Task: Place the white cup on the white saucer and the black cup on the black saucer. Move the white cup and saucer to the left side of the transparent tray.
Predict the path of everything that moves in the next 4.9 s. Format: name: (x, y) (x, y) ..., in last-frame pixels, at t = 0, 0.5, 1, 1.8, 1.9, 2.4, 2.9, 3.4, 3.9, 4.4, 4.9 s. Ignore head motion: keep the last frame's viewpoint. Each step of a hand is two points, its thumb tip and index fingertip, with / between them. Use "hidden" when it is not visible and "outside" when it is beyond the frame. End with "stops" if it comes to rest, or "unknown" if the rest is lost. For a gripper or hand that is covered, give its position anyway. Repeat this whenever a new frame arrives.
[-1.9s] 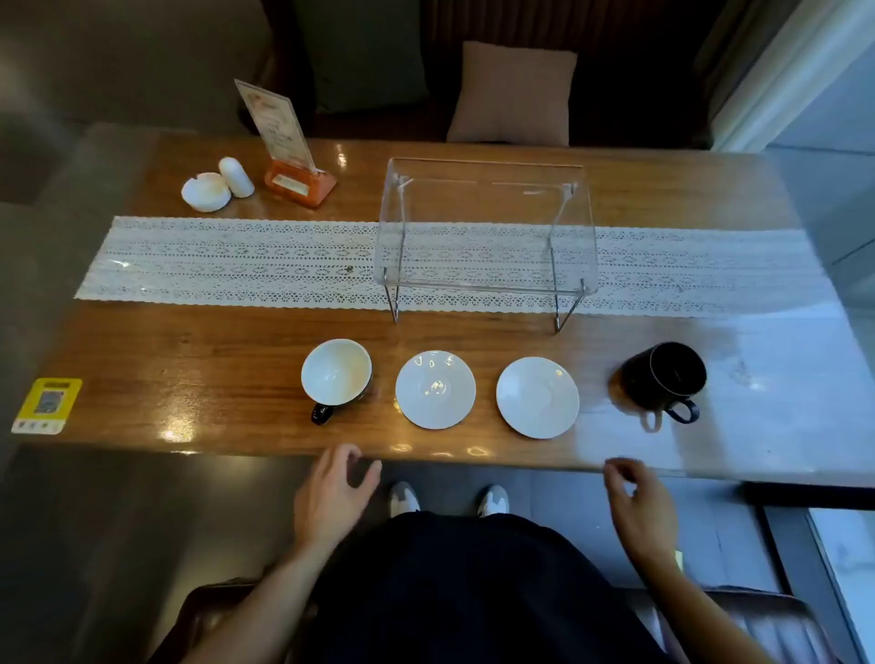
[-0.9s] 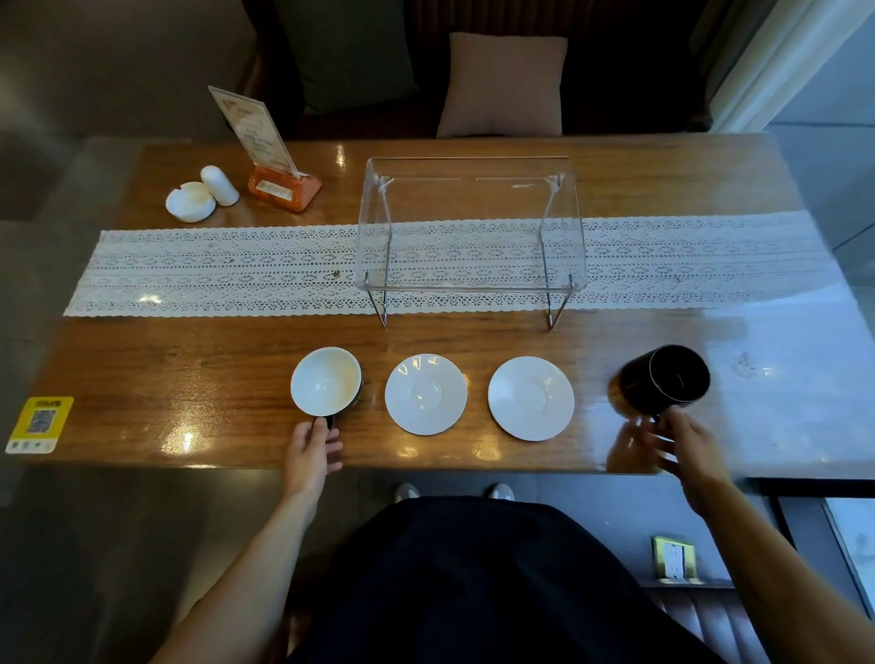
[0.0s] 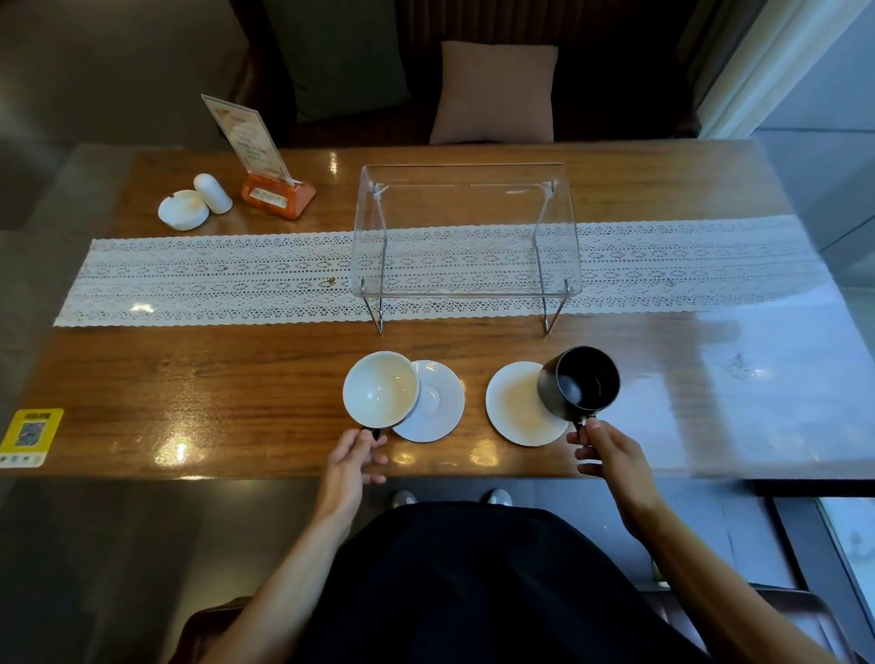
wide cup with white interior and black handle: (380, 390) (406, 396) (421, 396) (421, 396) (421, 396) (421, 396) (424, 398) (421, 396) (409, 369) (426, 269) (417, 216)
black mug: (580, 382) (541, 395) stops
white saucer: (433, 403) (433, 403) (433, 403) (433, 403) (433, 403) (433, 403) (408, 403) (385, 405) (361, 385) (402, 288) (422, 243)
left hand: (366, 432)/(378, 433) (388, 434)/(400, 436) (398, 430)/(409, 431) (377, 425)/(383, 424) (378, 423)/(378, 416) (379, 422)/(373, 402) (375, 403)/(391, 376) (370, 404)/(390, 376) (351, 377)/(372, 341) (362, 283)/(379, 247) (366, 232)/(384, 218)
right hand: (592, 420)/(572, 439) (555, 429)/(550, 462) (552, 430)/(542, 458) (580, 421)/(572, 427) (571, 429)/(572, 418) (546, 476)/(541, 482) (454, 431)/(461, 400) (443, 427)/(450, 391) (438, 406)/(447, 371) (460, 299)/(464, 272) (456, 250)/(458, 227)

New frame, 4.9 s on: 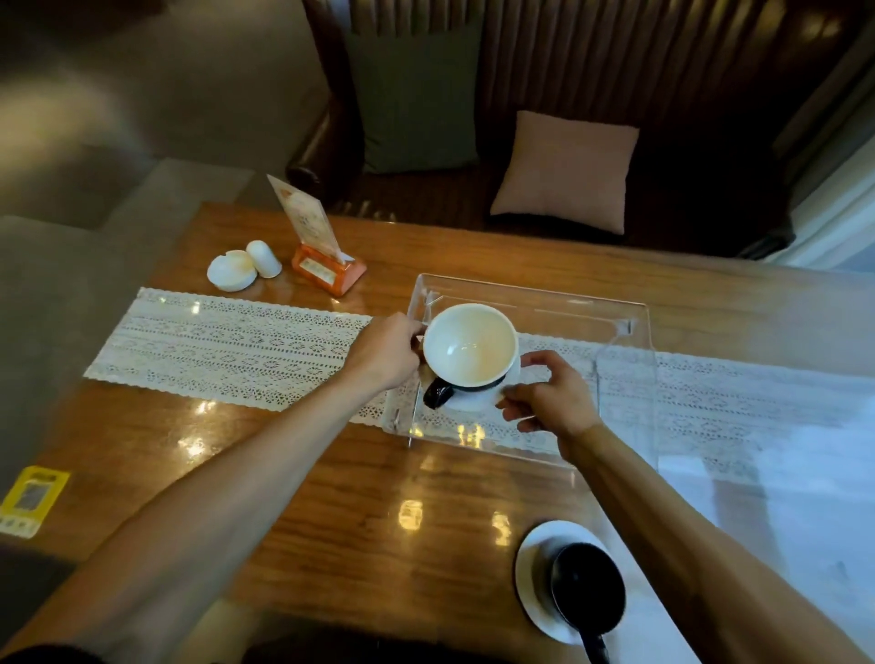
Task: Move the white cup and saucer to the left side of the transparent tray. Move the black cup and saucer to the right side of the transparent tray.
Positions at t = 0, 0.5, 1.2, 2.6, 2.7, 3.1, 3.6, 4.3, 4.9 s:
wide cup with white interior and black handle: (470, 348) (474, 342) (475, 341) (459, 309) stops
white saucer: (473, 398) (475, 393) (477, 390) (462, 357) stops
left hand: (410, 356)/(433, 339) (401, 347)/(424, 350) (461, 466)/(460, 428) (456, 405)/(440, 366) (454, 404)/(438, 365) (444, 405)/(433, 362) (444, 486)/(450, 458) (509, 629)/(504, 594) (531, 600)/(516, 548)
right hand: (510, 395)/(516, 366) (510, 387)/(517, 363) (518, 436)/(517, 386) (487, 398)/(490, 353) (484, 399)/(488, 355) (475, 404)/(483, 358) (479, 513)/(479, 486) outside/(631, 636) (621, 610)/(609, 565)

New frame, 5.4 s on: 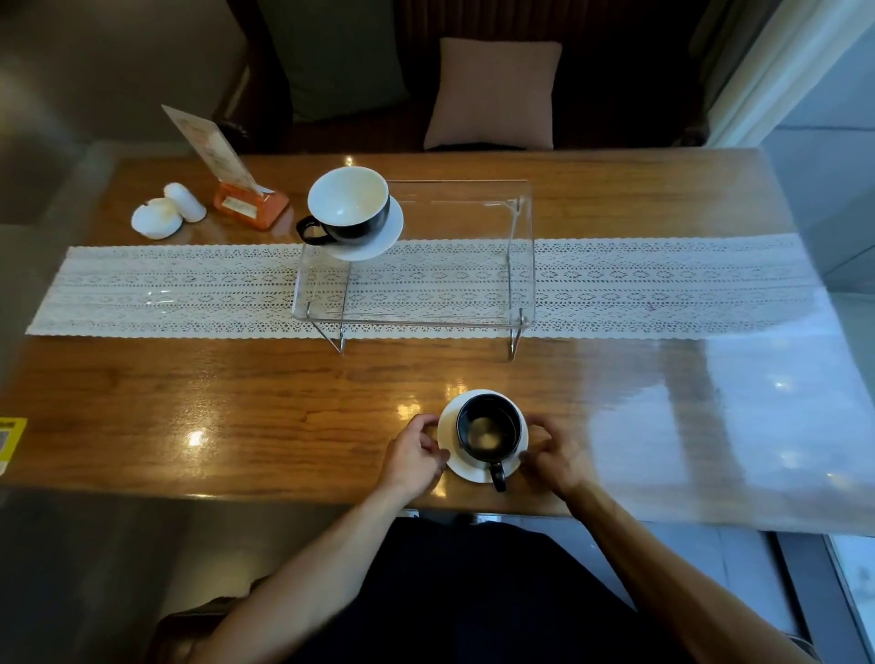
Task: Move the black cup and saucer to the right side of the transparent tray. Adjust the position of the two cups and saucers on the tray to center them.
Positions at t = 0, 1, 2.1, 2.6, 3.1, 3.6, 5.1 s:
black mug: (488, 429) (441, 329) (453, 262) (452, 259) (453, 258) (472, 232) (485, 205)
white saucer: (451, 445) (400, 354) (416, 287) (410, 278) (412, 279) (431, 252) (448, 228)
left hand: (448, 457)/(440, 421) (391, 367)/(393, 324) (409, 285)/(411, 253) (405, 323)/(407, 299) (409, 350)/(411, 307) (434, 316)/(430, 275) (455, 292)/(450, 250)
right hand: (527, 463)/(517, 425) (490, 375)/(487, 338) (489, 299)/(495, 274) (481, 334)/(479, 311) (481, 347)/(476, 314) (497, 316)/(494, 288) (497, 294)/(505, 261)

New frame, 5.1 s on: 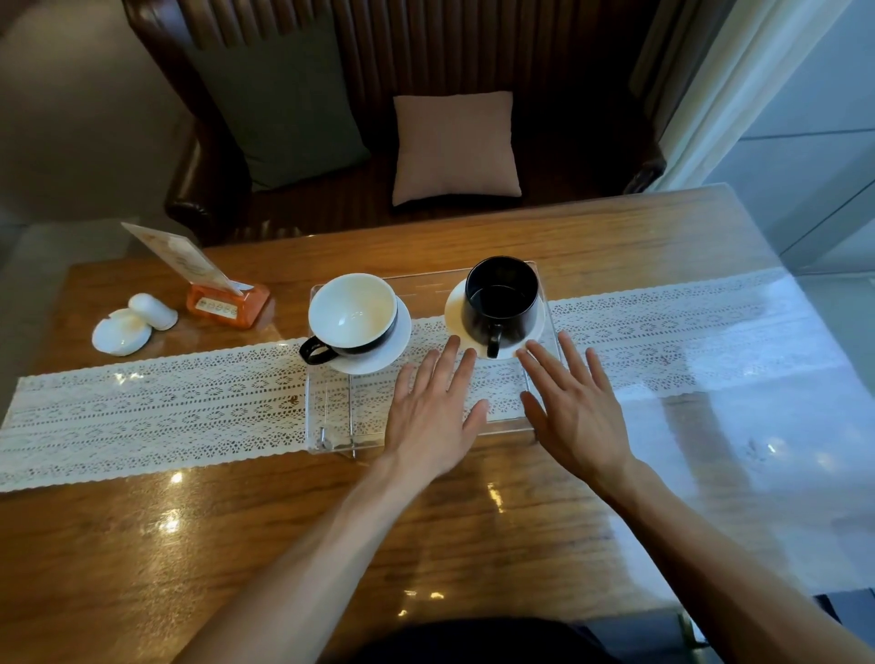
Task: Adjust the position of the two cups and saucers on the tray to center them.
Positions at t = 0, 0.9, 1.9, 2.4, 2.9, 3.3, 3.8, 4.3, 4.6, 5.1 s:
left hand: (484, 398)/(468, 349) (451, 399)/(448, 361) (349, 412)/(336, 372) (372, 423)/(354, 381) (335, 402)/(327, 376) (335, 398)/(332, 367) (342, 407)/(334, 373) (341, 404)/(330, 369) (340, 403)/(331, 369) (364, 373)/(357, 367)
right hand: (528, 392)/(527, 352) (500, 411)/(491, 385) (399, 408)/(392, 364) (408, 384)/(403, 346) (401, 398)/(399, 352) (399, 397)/(395, 354) (406, 388)/(403, 345) (398, 399)/(393, 354) stops

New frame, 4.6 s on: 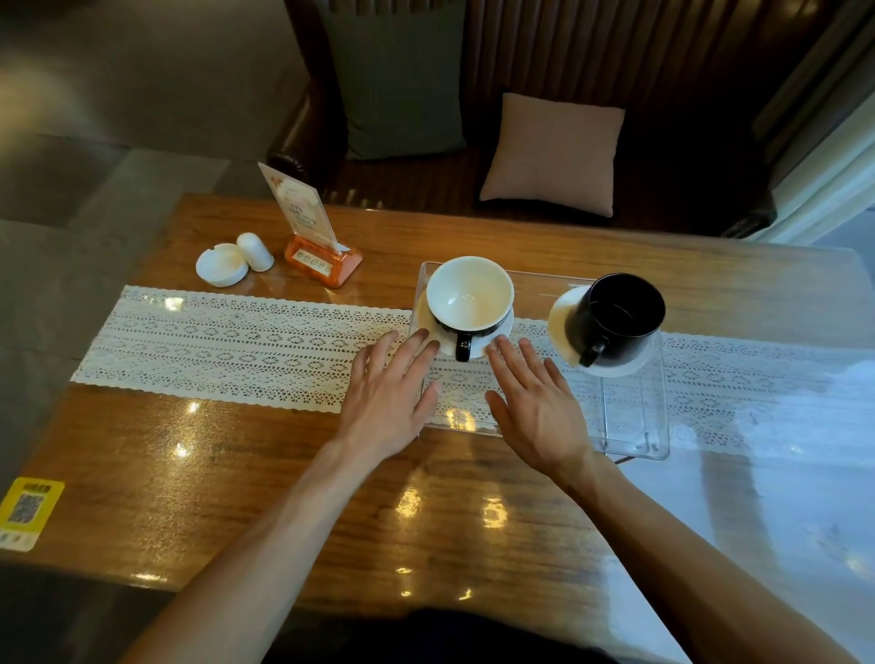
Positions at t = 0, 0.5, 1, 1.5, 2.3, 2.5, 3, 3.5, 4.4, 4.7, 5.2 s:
left hand: (437, 381)/(430, 346) (472, 357)/(462, 350) (473, 354)/(478, 356) (466, 353)/(464, 358) (466, 353)/(464, 360) (470, 355)/(465, 361) (467, 355)/(465, 362) (467, 357)/(464, 351) (562, 396)/(564, 356) (564, 402)/(568, 354) (587, 418)/(585, 370)
right hand: (491, 390)/(494, 344) (488, 395)/(495, 347) (489, 393)/(495, 349) (489, 393)/(496, 348) (490, 394)/(496, 349) (490, 393)/(497, 349) (490, 392)/(497, 347) (490, 391)/(498, 345) (619, 422)/(636, 380) (617, 418)/(628, 378) (628, 405)/(642, 364)

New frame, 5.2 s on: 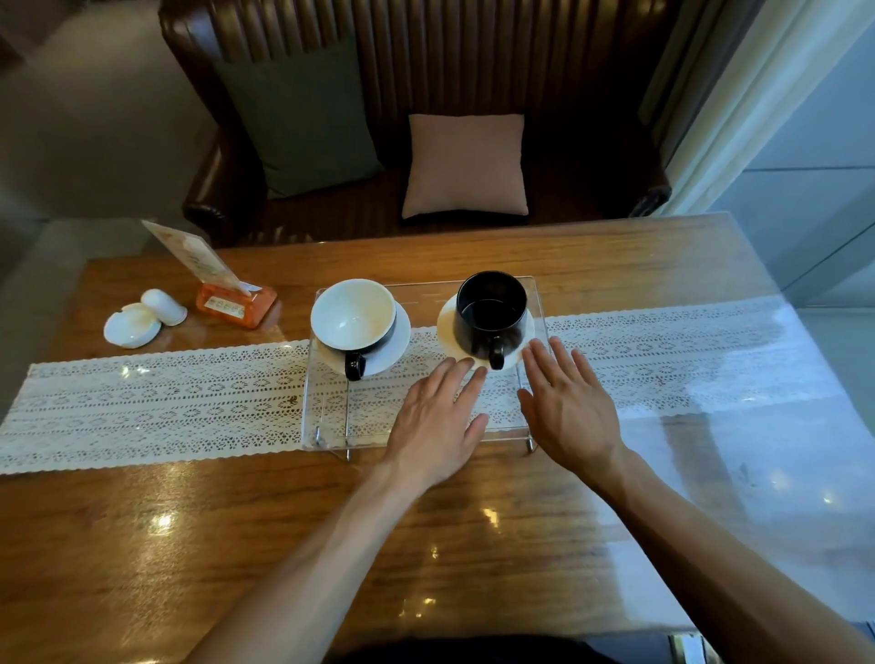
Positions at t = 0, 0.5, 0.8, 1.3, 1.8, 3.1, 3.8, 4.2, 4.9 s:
left hand: (485, 412)/(479, 366) (467, 404)/(458, 356) (474, 406)/(466, 355) (482, 390)/(470, 350) (522, 350)/(527, 351) (504, 354)/(505, 349) (503, 355)/(504, 351) (508, 353)/(509, 351) (507, 353)/(509, 356)
right hand: (524, 392)/(532, 351) (518, 401)/(519, 364) stops

